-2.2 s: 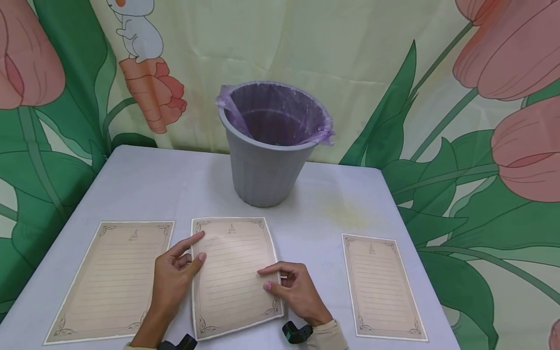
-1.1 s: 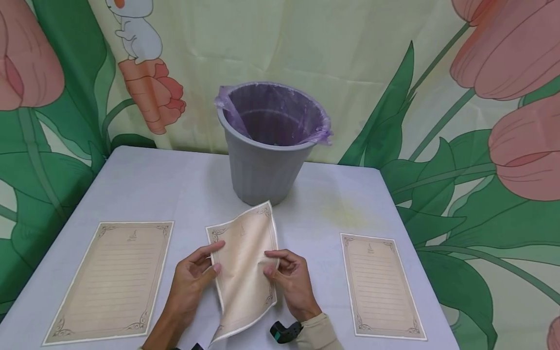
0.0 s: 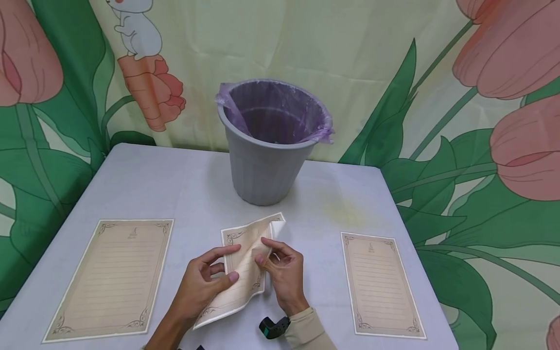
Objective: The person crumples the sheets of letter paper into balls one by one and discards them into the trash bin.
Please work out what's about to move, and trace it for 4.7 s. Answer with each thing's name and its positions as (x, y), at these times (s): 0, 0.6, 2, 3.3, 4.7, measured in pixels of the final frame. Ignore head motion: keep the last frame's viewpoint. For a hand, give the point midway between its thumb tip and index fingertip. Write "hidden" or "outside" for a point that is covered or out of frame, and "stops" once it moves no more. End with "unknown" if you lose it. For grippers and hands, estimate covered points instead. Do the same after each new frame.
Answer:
right hand: (260, 249) (262, 247) (252, 248) (247, 258) (248, 256)

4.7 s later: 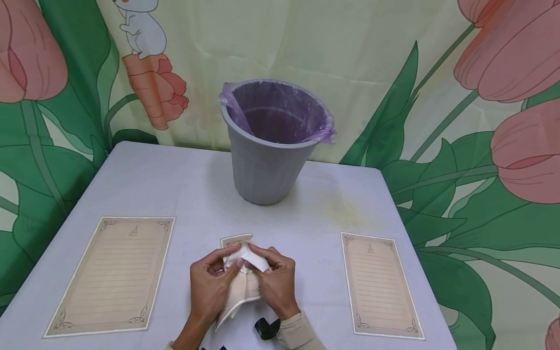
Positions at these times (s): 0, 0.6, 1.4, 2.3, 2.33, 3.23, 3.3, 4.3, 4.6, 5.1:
right hand: (249, 255) (250, 266) (247, 260) (260, 261) (260, 261) (253, 257) (253, 256) (262, 250) (261, 253) (261, 255)

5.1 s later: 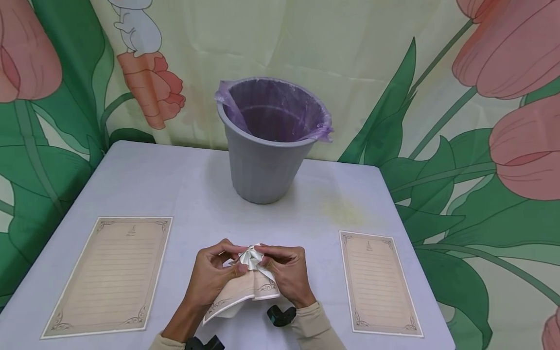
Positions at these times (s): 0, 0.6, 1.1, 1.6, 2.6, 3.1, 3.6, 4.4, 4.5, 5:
beige lined letter paper: (248, 276) (251, 272) (250, 271) (248, 263) (244, 269) (238, 260) (236, 264) (244, 262) stops
left hand: (250, 260) (254, 254) (254, 251) (246, 243) (245, 246) (239, 241) (238, 245) (245, 253) (245, 253) (239, 249)
right hand: (259, 255) (258, 251) (256, 249) (265, 248) (252, 245) (249, 247) (240, 249) (247, 245) stops

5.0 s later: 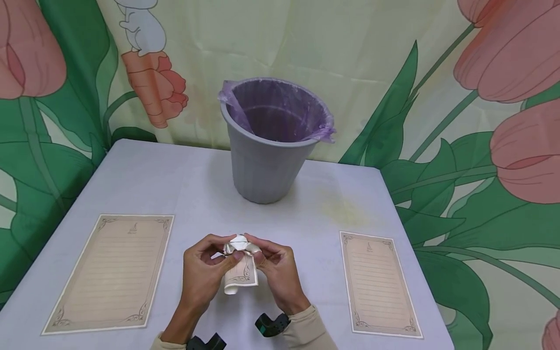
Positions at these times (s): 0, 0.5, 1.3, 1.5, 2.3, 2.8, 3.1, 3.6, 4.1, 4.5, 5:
beige lined letter paper: (242, 262) (240, 264) (245, 257) (244, 256) (241, 253) (246, 252) (244, 252) (240, 250) (250, 259) (249, 259) (251, 249)
left hand: (241, 248) (241, 251) (250, 255) (247, 252) (244, 248) (250, 254) (246, 254) (239, 251) (244, 256) (245, 254) (253, 248)
right hand: (250, 244) (248, 252) (255, 242) (253, 243) (245, 252) (255, 242) (252, 243) (245, 249) (251, 258) (248, 258) (254, 248)

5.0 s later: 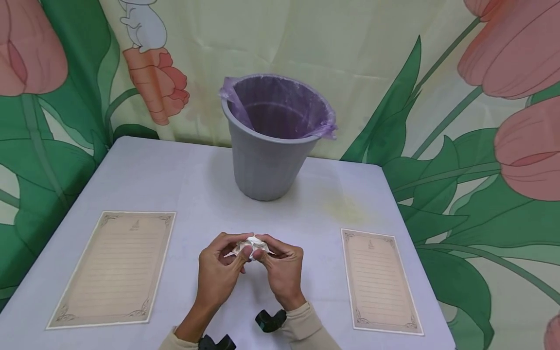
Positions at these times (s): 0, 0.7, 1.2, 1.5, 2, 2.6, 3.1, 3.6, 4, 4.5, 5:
beige lined letter paper: (252, 246) (252, 247) (252, 249) (254, 249) (258, 234) (268, 209) (274, 173) (279, 134) (280, 107) (280, 94) hidden
left hand: (254, 245) (252, 246) (252, 246) (254, 243) (257, 230) (269, 211) (273, 175) (278, 136) (279, 108) (281, 93) (283, 82)
right hand: (255, 245) (257, 246) (253, 246) (254, 242) (259, 233) (274, 209) (281, 171) (286, 132) (285, 105) (284, 94) (284, 85)

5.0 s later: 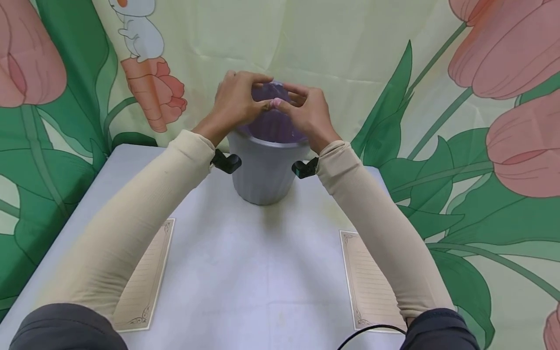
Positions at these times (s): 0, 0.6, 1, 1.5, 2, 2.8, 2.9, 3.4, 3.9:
beige lined letter paper: (145, 284) (145, 284) (145, 284) (145, 284) (145, 284) (145, 284) (145, 284) (145, 284) (111, 277)
left hand: (278, 88) (240, 110) (216, 136) (187, 184) (164, 216) (108, 241) (102, 244) (94, 249) (88, 247)
right hand: (280, 91) (271, 114) (264, 140) (235, 189) (207, 222) (172, 258) (169, 262) (158, 271) (164, 268)

